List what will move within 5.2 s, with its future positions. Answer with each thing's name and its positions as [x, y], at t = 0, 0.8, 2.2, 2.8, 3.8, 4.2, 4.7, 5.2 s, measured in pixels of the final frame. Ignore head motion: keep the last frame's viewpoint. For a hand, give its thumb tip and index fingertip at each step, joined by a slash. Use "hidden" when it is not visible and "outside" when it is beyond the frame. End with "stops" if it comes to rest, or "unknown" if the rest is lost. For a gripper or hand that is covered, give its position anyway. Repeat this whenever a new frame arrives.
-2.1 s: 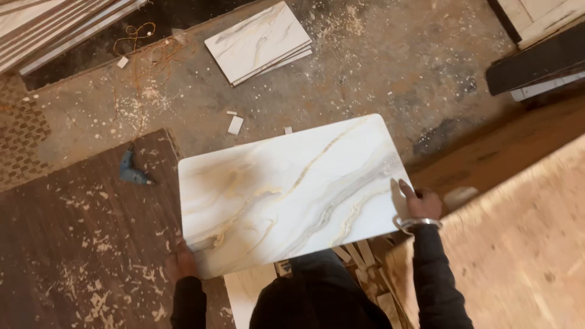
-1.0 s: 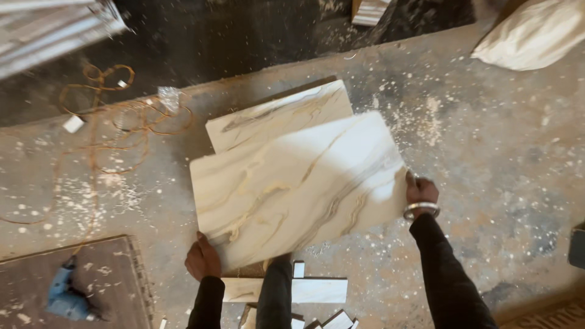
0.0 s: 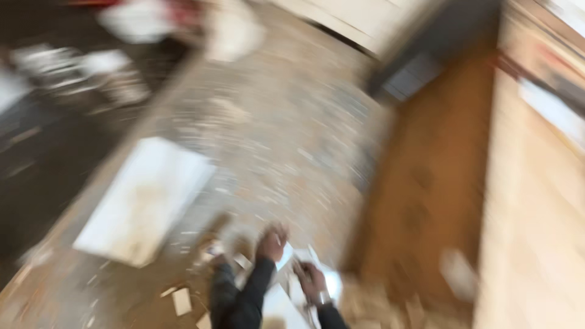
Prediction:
left hand: [294, 224]/[290, 222] outside outside outside outside outside outside outside
right hand: [291, 260]/[293, 257] outside outside outside outside outside outside outside

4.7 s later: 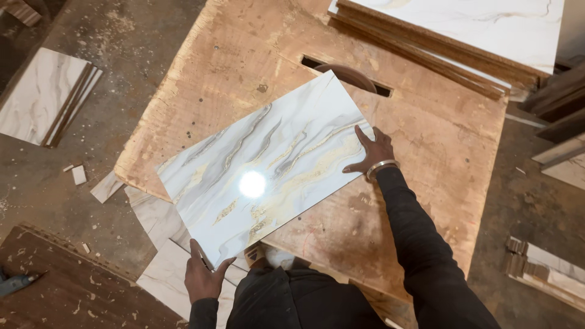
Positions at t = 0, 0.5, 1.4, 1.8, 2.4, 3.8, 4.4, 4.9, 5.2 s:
white marble-patterned board: [269, 166] [264, 157] [226, 85] [226, 98] [281, 169] [298, 167] [238, 129] [223, 87] [222, 75]
left hand: [233, 259]/[189, 238] [217, 250]/[192, 228] [148, 120]/[143, 85] [159, 145]/[133, 122] [256, 267]/[230, 247] [268, 294]/[254, 261] [163, 222]/[161, 188] [128, 129]/[137, 94] [128, 107]/[137, 70]
right hand: [340, 175]/[354, 123] [336, 174]/[354, 126] [280, 155]/[322, 128] [289, 158]/[327, 127] [355, 148]/[364, 119] [363, 145]/[372, 117] [328, 158]/[345, 133] [297, 152]/[322, 133] [289, 148]/[314, 132]

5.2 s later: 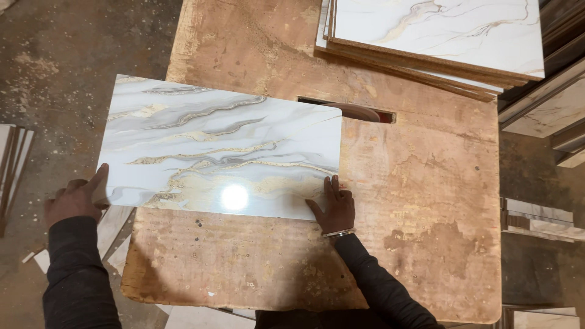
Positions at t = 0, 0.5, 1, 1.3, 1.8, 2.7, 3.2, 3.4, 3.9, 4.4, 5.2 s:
white marble-patterned board: [224, 152] [243, 163] [333, 210] [376, 221] [376, 221] [332, 229] [314, 227] [318, 227] [370, 220] [399, 199] [400, 206]
left hand: [109, 205]/[107, 158] [156, 208]/[128, 174] [260, 257]/[240, 215] [289, 242]/[294, 203] [290, 220]/[299, 182] [257, 183]/[280, 153] [239, 168]/[275, 139] [243, 179]/[274, 146] [281, 214]/[292, 174] [320, 227]/[313, 186] [317, 225]/[314, 184]
right hand: [307, 200]/[328, 176] [331, 208]/[348, 186] [412, 269]/[427, 263] [431, 288]/[455, 293] [419, 290]/[440, 310] outside outside outside [404, 301]/[412, 322] [458, 249]/[484, 263] [455, 271]/[478, 276]

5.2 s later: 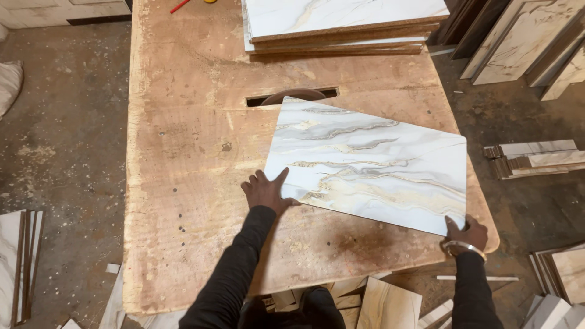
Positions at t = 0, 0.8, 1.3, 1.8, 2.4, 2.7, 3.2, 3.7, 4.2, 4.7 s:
white marble-patterned board: [368, 165] [327, 200] [298, 203] [284, 204] [294, 240] [239, 243] [131, 283] [22, 323] outside outside
left hand: [297, 205]/[284, 169] [239, 194]/[249, 150] [209, 170]/[233, 130] [201, 149]/[233, 121] [185, 256]/[155, 244] [124, 328]/outside outside outside outside outside
right hand: [441, 211]/[465, 209] [368, 302]/[377, 301] [307, 324]/[308, 328] [282, 318]/[275, 324] [364, 277]/[378, 280] [328, 237]/[344, 230] [173, 215]/[204, 204] [9, 236]/[48, 218] outside outside

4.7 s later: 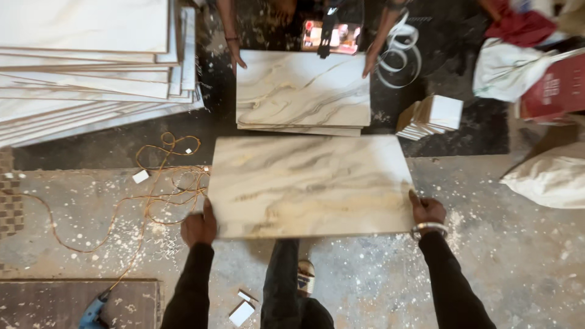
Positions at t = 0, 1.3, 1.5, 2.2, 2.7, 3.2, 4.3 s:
white marble-patterned board: [309, 186] [305, 82] [305, 82] hidden hidden hidden hidden
left hand: [209, 197]/[208, 221] [283, 201]/[267, 201] [338, 263]/[329, 251] outside outside outside outside
right hand: [407, 192]/[417, 201] [337, 222]/[347, 219] [340, 280]/[346, 273] outside outside outside outside

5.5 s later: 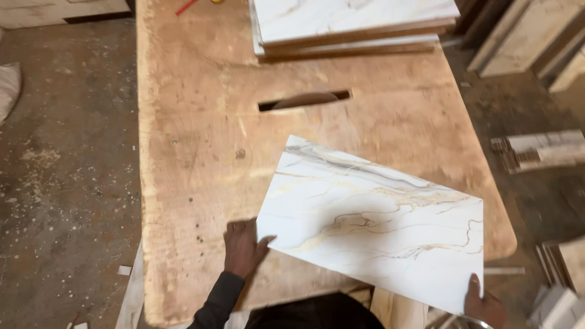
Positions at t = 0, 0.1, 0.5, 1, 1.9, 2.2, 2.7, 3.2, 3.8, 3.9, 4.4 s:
white marble-patterned board: [370, 222] [370, 234] [365, 242] [368, 205] [333, 213] [300, 216] [300, 220] [350, 201] [389, 142] [391, 140] [387, 167]
left hand: [276, 233]/[257, 217] [280, 242]/[255, 214] [275, 244]/[268, 207] [272, 209]/[265, 170] [244, 197]/[246, 155] [213, 165]/[235, 135] [218, 166]/[237, 135] [265, 211]/[256, 168] [320, 213]/[293, 183] [321, 213]/[294, 182] [298, 214]/[281, 180]
right hand: [467, 263]/[470, 289] [463, 279]/[466, 307] [456, 276]/[462, 307] [442, 242]/[460, 256] [385, 301]/[394, 309] [325, 318]/[333, 327] [338, 305]/[339, 321] [432, 255]/[441, 274] [465, 154]/[482, 166] [463, 151]/[486, 163] [465, 208]/[474, 219]

